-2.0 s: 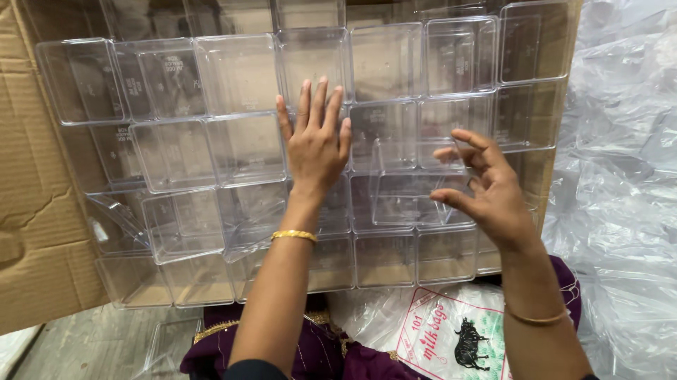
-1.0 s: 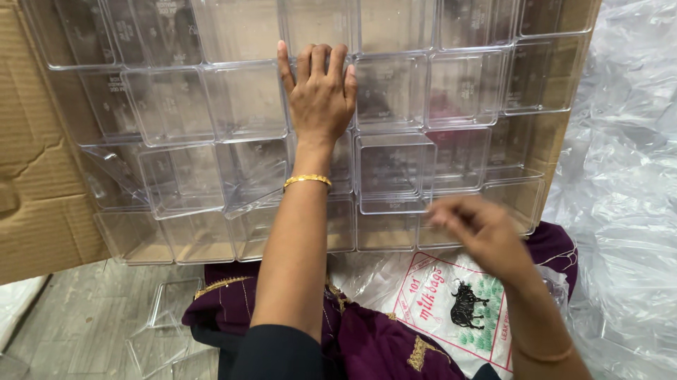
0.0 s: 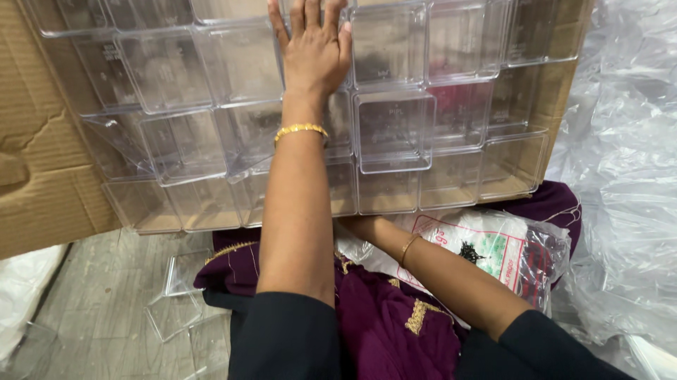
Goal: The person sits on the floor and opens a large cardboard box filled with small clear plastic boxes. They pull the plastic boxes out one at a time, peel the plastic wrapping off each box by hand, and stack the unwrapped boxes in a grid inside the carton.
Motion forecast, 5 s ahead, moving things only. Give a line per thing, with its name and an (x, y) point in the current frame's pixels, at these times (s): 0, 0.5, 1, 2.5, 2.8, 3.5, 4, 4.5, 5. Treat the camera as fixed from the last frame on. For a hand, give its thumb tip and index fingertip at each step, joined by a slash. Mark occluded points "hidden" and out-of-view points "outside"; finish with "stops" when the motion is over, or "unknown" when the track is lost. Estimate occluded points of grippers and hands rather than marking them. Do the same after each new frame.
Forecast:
clear plastic box: (395, 132) (395, 132) (395, 132) (395, 132) (395, 132) (395, 132) (391, 127) (414, 57) (427, 38)
bunch of thin clear plastic bags: hidden hidden (346, 228) (371, 194) (374, 195) (393, 225) (378, 170) (404, 115) (418, 104)
left hand: (347, 26)/outside (349, 27)/outside (349, 32)/(343, 0) (367, 117)/(371, 98) (354, 113)/(338, 116) (373, 134)/(367, 162) (348, 96)/(338, 93) (359, 22)/(374, 37) (377, 3)/(369, 18)
right hand: (314, 206)/(311, 194) (329, 225)/(323, 219) (362, 236)/(359, 217) (411, 134)/(411, 126) (415, 137)/(405, 130) (456, 128)/(446, 137) (442, 96)/(425, 83) (468, 5)/(460, 3) outside/(428, 22)

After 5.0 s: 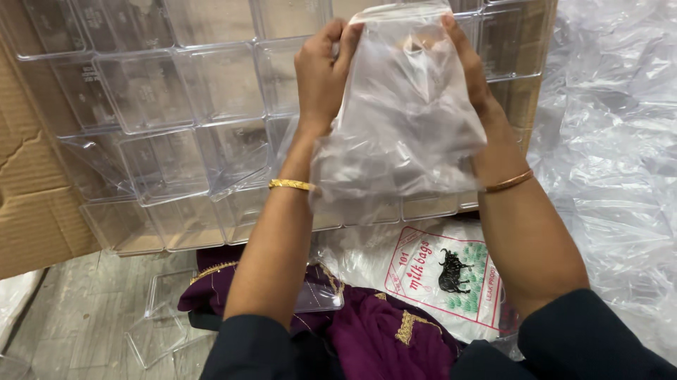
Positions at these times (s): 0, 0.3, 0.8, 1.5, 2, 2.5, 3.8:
clear plastic box: (404, 61) (413, 154) hidden hidden hidden hidden hidden
clear plastic box: hidden hidden hidden hidden (399, 30) (374, 11) (396, 184)
bunch of thin clear plastic bags: (400, 121) (394, 165) (372, 152) (373, 135) (388, 80) (359, 73) (379, 147)
left hand: (356, 29)/(350, 41) (397, 59)/(390, 57) (360, 27)/(374, 39) (366, 31)/(374, 50) outside/(336, 12) outside (421, 36)/(405, 45)
right hand: (450, 20)/(406, 45) (457, 79)/(432, 74) (621, 58)/(623, 66) (403, 49)/(393, 55) outside outside (460, 62)/(424, 67)

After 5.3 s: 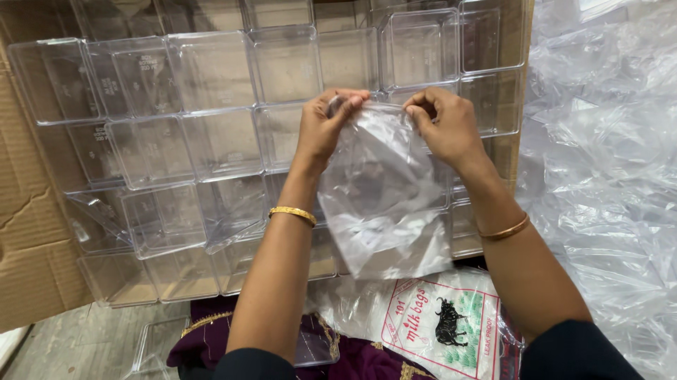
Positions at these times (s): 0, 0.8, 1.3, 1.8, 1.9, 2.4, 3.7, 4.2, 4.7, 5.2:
clear plastic box: (422, 51) (422, 51) (422, 51) (421, 79) (430, 86) (433, 144) hidden hidden hidden hidden
bunch of thin clear plastic bags: (383, 188) (372, 143) (369, 172) (422, 129) (432, 122) (408, 164) (365, 212) (380, 212) (361, 226) (363, 225)
left hand: (360, 98)/(365, 97) (342, 106)/(322, 113) (321, 98)/(329, 86) (373, 56)/(388, 53) (372, 53)/(376, 63) (414, 39)/(391, 70) (338, 74)/(373, 74) (361, 121)/(369, 115) (358, 132)/(366, 117) (356, 139)/(365, 141)
right hand: (409, 107)/(408, 107) (440, 77)/(433, 82) (412, 106)/(400, 92) (462, 41)/(457, 31) (463, 40)/(451, 38) (437, 71)/(409, 85) (394, 137)/(388, 133) (398, 147)/(394, 142) (390, 141)/(382, 135) (387, 149)/(378, 147)

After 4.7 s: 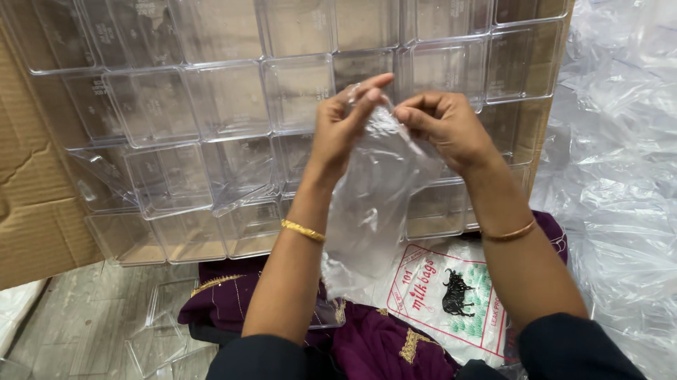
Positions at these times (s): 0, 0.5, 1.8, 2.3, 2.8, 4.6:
bunch of thin clear plastic bags: (372, 195) (374, 193) (396, 90) (326, 56) (316, 53) outside
left hand: (373, 93)/(382, 78) (370, 102)/(379, 105) (378, 41)/(368, 42) (356, 52)/(363, 37) (366, 76)/(356, 39) outside

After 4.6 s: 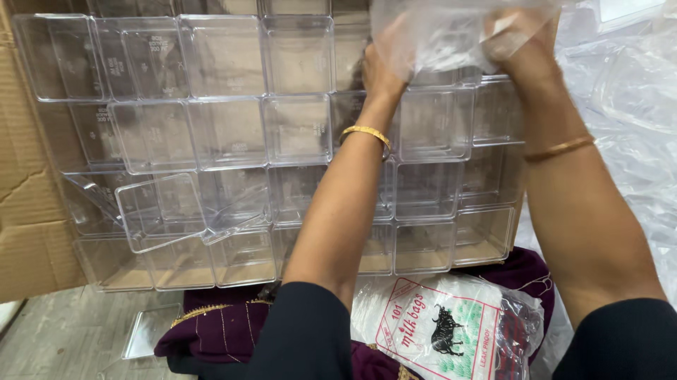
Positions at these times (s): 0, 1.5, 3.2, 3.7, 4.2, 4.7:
bunch of thin clear plastic bags: (455, 32) (435, 107) hidden hidden hidden hidden
clear plastic box: hidden hidden hidden (363, 84) (363, 120) (361, 142)
clear plastic lid: hidden hidden hidden (397, 145) (403, 126) (416, 133)
left hand: (418, 33)/(405, 6) (390, 22)/(388, 29) (382, 117)/(373, 104) (331, 123)/(333, 89) (343, 112)/(345, 119) (339, 113)/(348, 97)
right hand: outside (464, 42)/(449, 36) unknown

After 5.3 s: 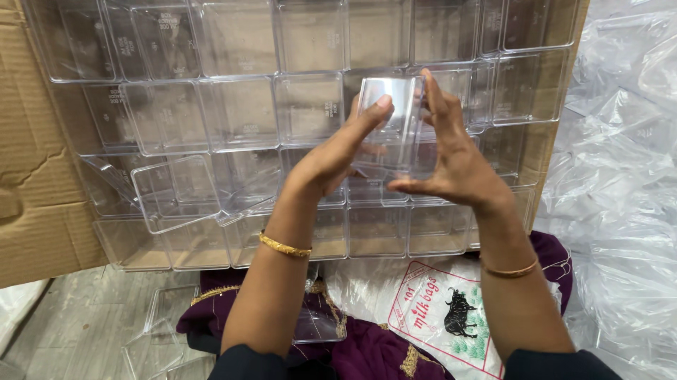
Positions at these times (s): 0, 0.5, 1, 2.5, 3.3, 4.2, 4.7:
bunch of thin clear plastic bags: hidden hidden hidden (348, 134) (339, 205) (339, 233) (336, 238)
clear plastic box: (387, 129) (408, 120) (382, 98) hidden hidden hidden hidden
clear plastic lid: (413, 129) (419, 109) hidden hidden hidden hidden hidden
clear plastic box: (415, 173) (415, 173) (415, 173) (429, 164) (431, 99) (400, 127) (406, 133)
left hand: (381, 104)/(374, 92) (342, 76)/(391, 72) (296, 68)/(338, 36) (462, 54)/(460, 60) (416, 94)/(389, 90) (373, 109)/(375, 89) (409, 132)/(367, 96)
right hand: (386, 196)/(426, 74) (464, 148)/(421, 83) (404, 119)/(436, 38) (382, 191)/(424, 135) (435, 138)/(487, 60) (399, 197)/(444, 78) (390, 195)/(450, 82)

